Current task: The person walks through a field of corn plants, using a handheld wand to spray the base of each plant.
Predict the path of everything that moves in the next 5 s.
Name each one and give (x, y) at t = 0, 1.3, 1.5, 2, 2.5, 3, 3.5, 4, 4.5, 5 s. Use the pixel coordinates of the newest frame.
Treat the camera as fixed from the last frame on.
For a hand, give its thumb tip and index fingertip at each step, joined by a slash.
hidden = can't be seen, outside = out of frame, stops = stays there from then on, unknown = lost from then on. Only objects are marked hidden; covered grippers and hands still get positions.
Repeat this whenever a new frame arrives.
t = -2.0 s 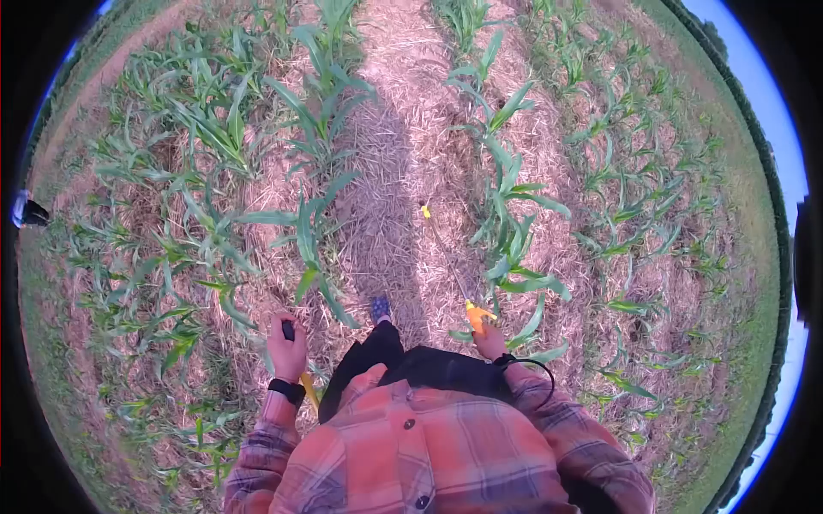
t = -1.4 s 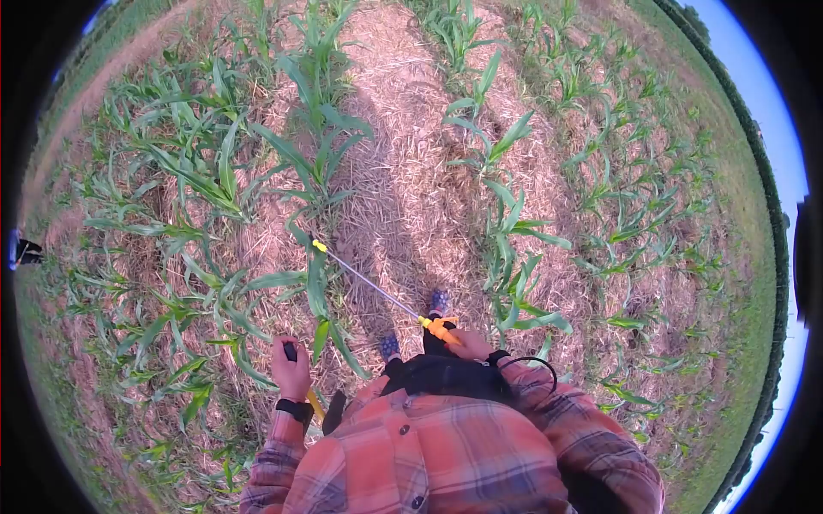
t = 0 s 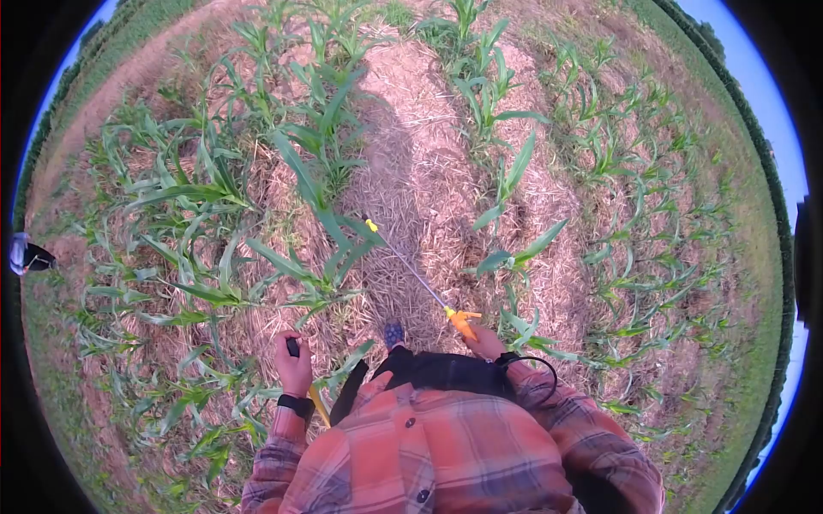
spray wand with yellow handle and nozzle: (423, 283) (535, 180) (518, 171) (408, 114) (405, 75) (531, 83) (583, 140) (537, 61) (580, 78) (646, 171)
yellow pump lever with black grip: (311, 389) (339, 184) (336, 174) (301, 119) (295, 84) (384, 29) (441, 7) outside (509, 1) (603, 28)
left hand: (304, 342)/(298, 338) (343, 143)/(340, 136) (340, 137)/(337, 130) (309, 96)/(305, 91) (302, 68)/(299, 64) (392, 21)/(391, 17) (451, 4)/(451, 1) outside (522, 3)/(524, 1) (608, 37)/(609, 36)
right hand: (466, 338)/(469, 331) (531, 229)/(535, 234) (521, 217)/(524, 222) (447, 151)/(450, 151) (438, 105)/(442, 105) (530, 112)/(534, 117) (564, 159)/(564, 163) (536, 79)/(539, 85) (569, 88)/(570, 95) (618, 151)/(616, 159)

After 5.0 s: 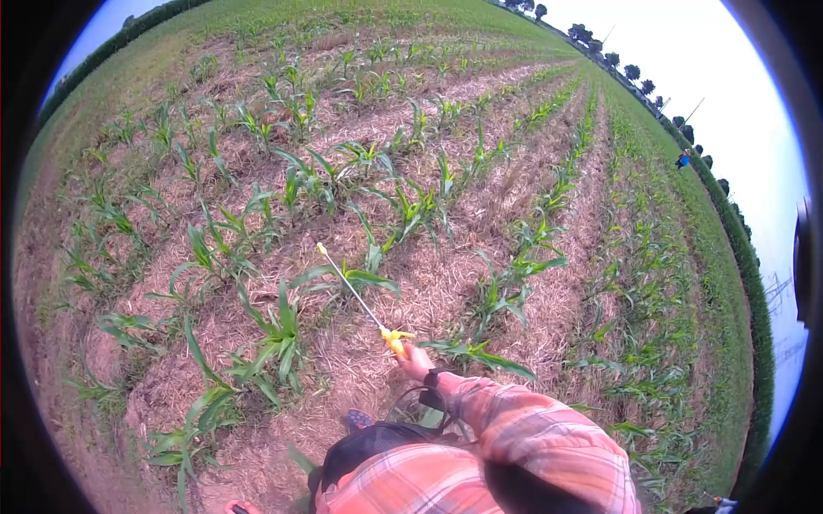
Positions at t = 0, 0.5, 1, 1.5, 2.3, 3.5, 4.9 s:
spray wand with yellow handle and nozzle: (364, 305) (317, 315) (178, 397) (184, 300) (144, 266) (203, 192) (248, 162)
yellow pump lever with black grip: (240, 510) (203, 513) (167, 500) (124, 422) (83, 347) (96, 224) (155, 133)
left hand: (240, 491)/(231, 490) (177, 485)/(170, 482) (149, 473)/(142, 471) (111, 394)/(106, 392) (82, 327)/(79, 325) (101, 210)/(100, 208) (168, 123)/(169, 119)
right hand: (395, 356)/(400, 352) (348, 367)/(355, 368) (229, 415)/(231, 409) (218, 333)/(223, 329) (160, 289)/(166, 286) (192, 222)/(199, 225) (216, 188)/(219, 194)

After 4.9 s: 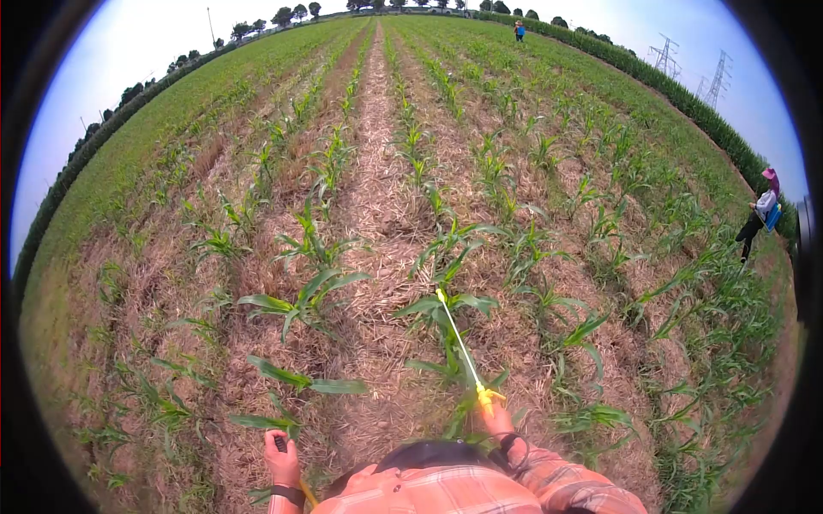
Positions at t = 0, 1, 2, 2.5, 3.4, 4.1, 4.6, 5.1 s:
spray wand with yellow handle and nozzle: (467, 353) (338, 305) (452, 234) (354, 204) (424, 170) (371, 152) (347, 147) (413, 131)
yellow pump lever with black grip: (301, 482) (240, 349) (287, 229) (287, 214) (309, 154) (309, 146) (306, 128) (331, 112)
left hand: (289, 443)/(283, 439) (244, 322)/(240, 317) (289, 214)/(288, 210) (293, 203)/(291, 201) (313, 148)/(312, 146) (313, 141)/(312, 139) (307, 126)/(307, 124) (334, 110)/(334, 108)
right hand: (483, 413)/(486, 412) (377, 347)/(380, 343) (448, 269)/(452, 272) (375, 221)/(379, 222) (419, 190)/(423, 193) (381, 161)/(385, 162) (367, 149)/(367, 152) (409, 141)/(410, 143)

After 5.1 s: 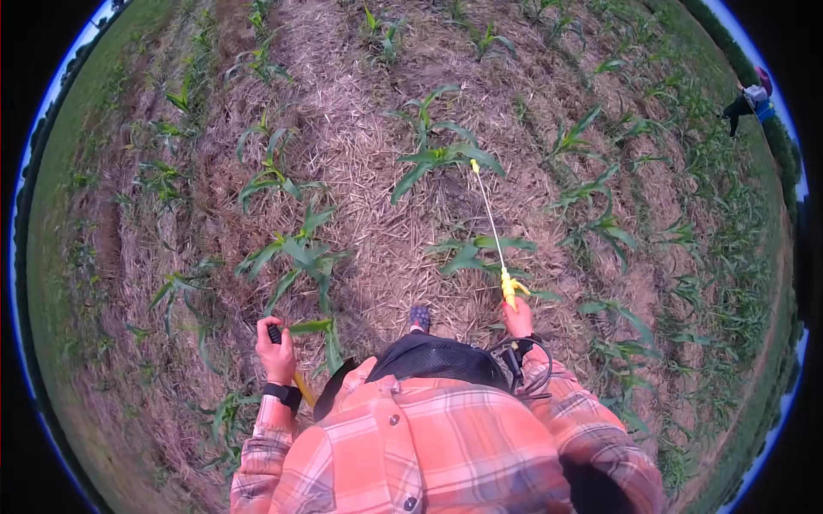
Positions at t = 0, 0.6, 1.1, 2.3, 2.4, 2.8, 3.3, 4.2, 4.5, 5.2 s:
spray wand with yellow handle and nozzle: (495, 234) (435, 171) (312, 174) (411, 62) (385, 56) (300, 53) (328, 29) (351, 0) (294, 4) outside
yellow pump lever with black grip: (296, 375) (269, 278) (207, 215) (260, 82) (253, 83) (236, 65) (252, 40) (248, 17) (236, 11) outside
left hand: (285, 330)/(279, 324) (266, 238)/(261, 234) (210, 186)/(203, 183) (263, 69)/(260, 67) (258, 69)/(256, 68) (239, 57)/(236, 55) (254, 32)/(251, 31) (250, 12)/(249, 12) (237, 8)/(235, 8) outside
right hand: (503, 302)/(504, 301) (459, 235)/(462, 237) (371, 191)/(370, 189) (424, 90)/(427, 92) (402, 78)/(405, 80) (338, 51)/(340, 52) (353, 33)/(356, 35) (359, 9)/(364, 11) (315, 1)/(318, 2) outside

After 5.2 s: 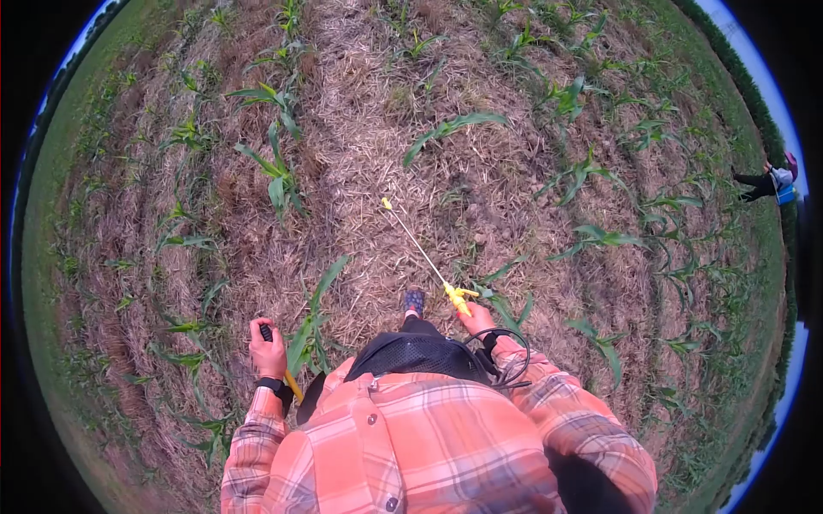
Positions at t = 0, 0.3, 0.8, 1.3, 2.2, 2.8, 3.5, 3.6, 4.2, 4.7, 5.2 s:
spray wand with yellow handle and nozzle: (427, 258) (500, 223) (467, 168) (334, 146) (458, 64) (383, 33) (337, 15) (353, 9) (430, 3) outside outside
yellow pump lever with black grip: (287, 374) (287, 327) (263, 238) (233, 184) (273, 49) (258, 35) (260, 12) (269, 10) outside outside outside
left hand: (272, 330)/(267, 325) (277, 279)/(272, 274) (263, 199)/(259, 193) (237, 153)/(233, 150) (279, 37)/(272, 36) (264, 26)/(261, 25) (263, 5)/(260, 5) (273, 3)/(271, 3) outside outside outside
right hand: (458, 313)/(461, 308) (500, 283)/(502, 284) (477, 226)/(480, 228) (384, 174)/(385, 172) (462, 94)/(464, 97) (397, 49)/(402, 52) (362, 21)/(365, 24) (372, 17)/(376, 19) (427, 17)/(428, 18) outside outside

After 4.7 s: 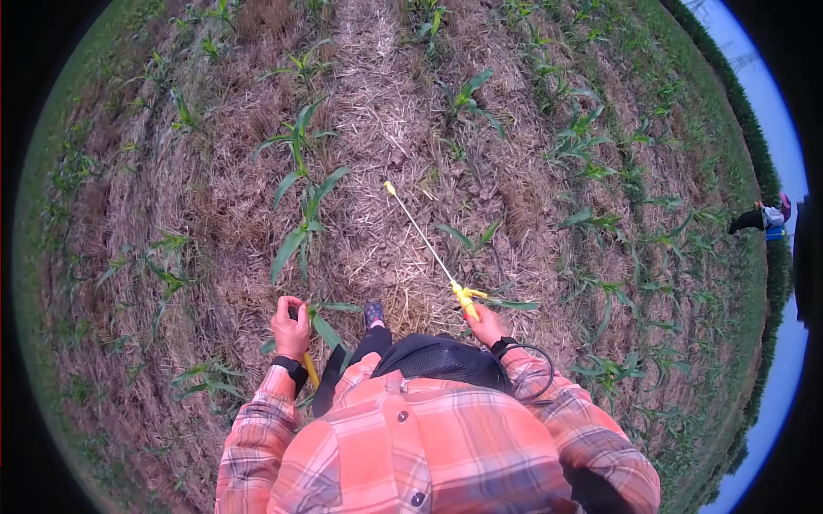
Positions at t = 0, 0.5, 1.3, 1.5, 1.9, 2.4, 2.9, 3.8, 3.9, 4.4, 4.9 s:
spray wand with yellow handle and nozzle: (433, 252) (369, 236) (527, 171) (507, 154) (402, 81) (362, 45) (458, 36) outside outside outside outside
yellow pump lever with black grip: (306, 356) (269, 315) (329, 172) (321, 128) (285, 91) (291, 49) (325, 7) outside outside outside outside
left hand: (303, 305)/(299, 305) (258, 259)/(254, 259) (334, 133)/(330, 130) (327, 100)/(323, 98) (291, 69)/(288, 69) (292, 35)/(291, 34) outside outside outside outside outside
right hand: (467, 316)/(470, 310) (436, 277)/(430, 276) (522, 214)/(523, 217) (507, 198)/(508, 202) (431, 110)/(435, 111) (403, 59)/(403, 63) (466, 59)/(468, 62) outside outside outside outside

